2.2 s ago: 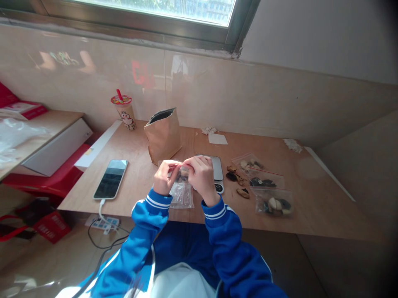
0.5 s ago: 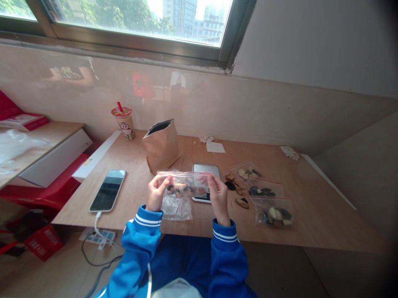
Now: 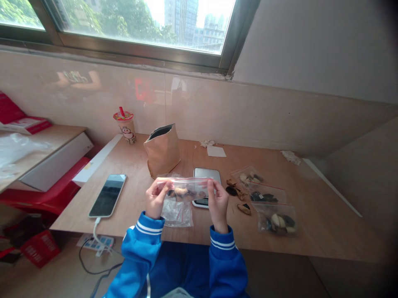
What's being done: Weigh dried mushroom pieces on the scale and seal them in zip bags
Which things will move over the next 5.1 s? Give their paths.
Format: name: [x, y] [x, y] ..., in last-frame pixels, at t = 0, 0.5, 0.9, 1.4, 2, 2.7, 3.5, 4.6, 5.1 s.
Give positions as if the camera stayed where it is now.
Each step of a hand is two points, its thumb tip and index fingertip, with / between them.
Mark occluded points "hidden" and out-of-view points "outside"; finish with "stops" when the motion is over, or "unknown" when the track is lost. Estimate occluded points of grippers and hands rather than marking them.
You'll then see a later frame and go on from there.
clear zip bag of dried mushrooms: [185, 190] [183, 191] [184, 191] [184, 192] [184, 193] [182, 194] [180, 195] [181, 197] [181, 194]
left hand: [171, 183]/[172, 183] [159, 181]/[168, 183] [168, 184]/[171, 188] [173, 186]/[172, 187] [180, 189]/[180, 187] [176, 188]/[177, 188] [175, 193]/[175, 192] [182, 196]/[182, 197] [177, 190]/[178, 191]
right hand: [209, 181]/[201, 184] [208, 183]/[201, 186] [202, 184]/[200, 184] [202, 184]/[201, 185] [195, 187]/[192, 187] [195, 187]/[194, 189] [187, 190]/[186, 191] [184, 195]/[185, 196] [188, 189]/[183, 191]

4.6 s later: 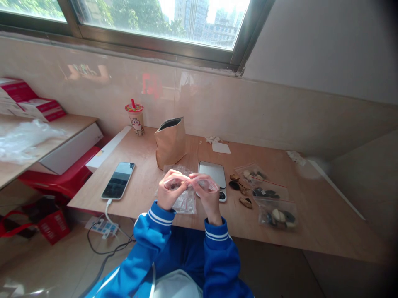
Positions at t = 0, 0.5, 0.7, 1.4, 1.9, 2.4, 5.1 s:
clear zip bag of dried mushrooms: [188, 184] [187, 181] [187, 182] [236, 180] [260, 179] stops
brown kraft paper pouch: [170, 143] [170, 143] [170, 143] [170, 143] [170, 143] [170, 142] [178, 168]
bunch of dried mushroom pieces: [239, 188] [239, 188] [239, 188] [239, 188] [239, 188] [238, 178] [213, 168]
left hand: [190, 182]/[189, 183] [185, 176]/[186, 178] [180, 172]/[183, 182] [182, 171]/[200, 181] [168, 170]/[174, 171] [172, 165]/[156, 153] [163, 164]/[164, 159]
right hand: [191, 181]/[192, 182] [195, 176]/[190, 178] [200, 177]/[190, 178] unknown

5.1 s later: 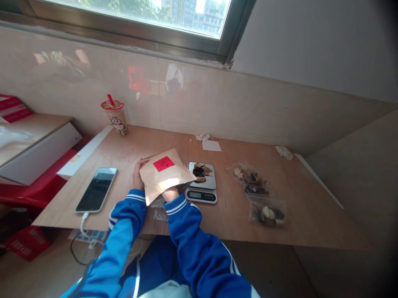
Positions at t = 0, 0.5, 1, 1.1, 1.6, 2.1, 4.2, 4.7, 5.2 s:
brown kraft paper pouch: [164, 172] [162, 171] [158, 163] [159, 160] [160, 155] [160, 153] [164, 172] [162, 169] [163, 152]

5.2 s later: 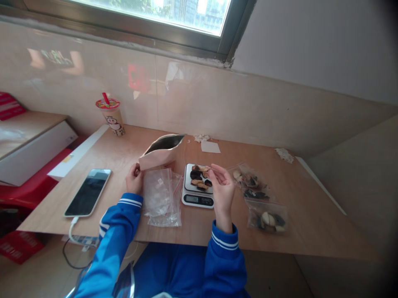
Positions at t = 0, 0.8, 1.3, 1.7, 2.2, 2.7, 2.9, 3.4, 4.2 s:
brown kraft paper pouch: [160, 153] [152, 146] stops
dried mushroom slice: [202, 185] [202, 185] [202, 185] [202, 185] [202, 185] [202, 185] [202, 185] [202, 185] [198, 225]
clear zip bag with red seal: [162, 192] [162, 192] [164, 191] [164, 193] [167, 181] [167, 181] [170, 179] stops
left hand: [146, 168]/[144, 164] [152, 178]/[149, 174] [163, 187]/[160, 192] [149, 186]/[154, 192] [154, 171]/[155, 184] [161, 171]/[164, 176] [167, 169]/[170, 172] [167, 173]/[171, 174] [165, 174]/[170, 171]
right hand: [211, 171]/[210, 168] [222, 190]/[219, 189] [185, 203]/[180, 199] [178, 188]/[174, 198] [217, 183]/[212, 177] [215, 185]/[211, 175] [211, 184]/[207, 176] [210, 186]/[210, 181] [198, 221]/[193, 215]

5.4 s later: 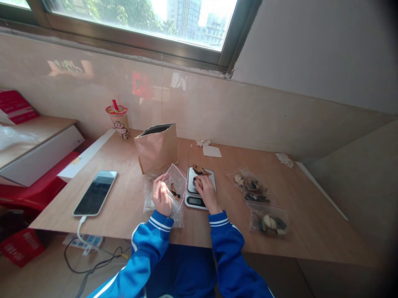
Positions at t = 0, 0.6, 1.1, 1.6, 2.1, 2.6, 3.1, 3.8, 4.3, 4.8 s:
bunch of dried mushroom pieces: [199, 175] [198, 170] [193, 168] [172, 183] [176, 184] [182, 195] [187, 196] [192, 201] [191, 197] [191, 198]
clear zip bag with red seal: hidden [171, 186] [171, 185] [170, 186] [174, 183] [179, 192] [184, 193] [190, 197] stops
right hand: [196, 181]/[194, 178] [197, 169]/[196, 162] [192, 171]/[189, 161] [174, 168]/[168, 163] [182, 180]/[180, 175] [204, 183]/[193, 179] [208, 185]/[205, 186] [216, 191]/[211, 190] [207, 188]/[206, 188] [210, 191]/[209, 187]

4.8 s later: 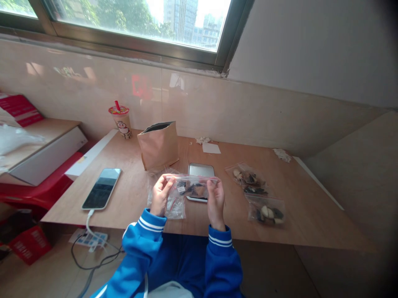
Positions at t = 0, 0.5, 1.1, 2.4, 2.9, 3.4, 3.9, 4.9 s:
bunch of dried mushroom pieces: [192, 189] [192, 190] [188, 194] stops
left hand: [174, 179]/[174, 178] [177, 180]/[177, 179] [177, 183]/[177, 181] [178, 185]/[178, 184] [181, 186]/[181, 185] [182, 186]/[183, 186] stops
right hand: [209, 181]/[208, 179] [205, 182]/[202, 180] [197, 184]/[193, 183] [196, 186]/[193, 189] [192, 188]/[191, 184] [192, 187]/[192, 188] [193, 186]/[191, 186] [194, 186]/[187, 186]

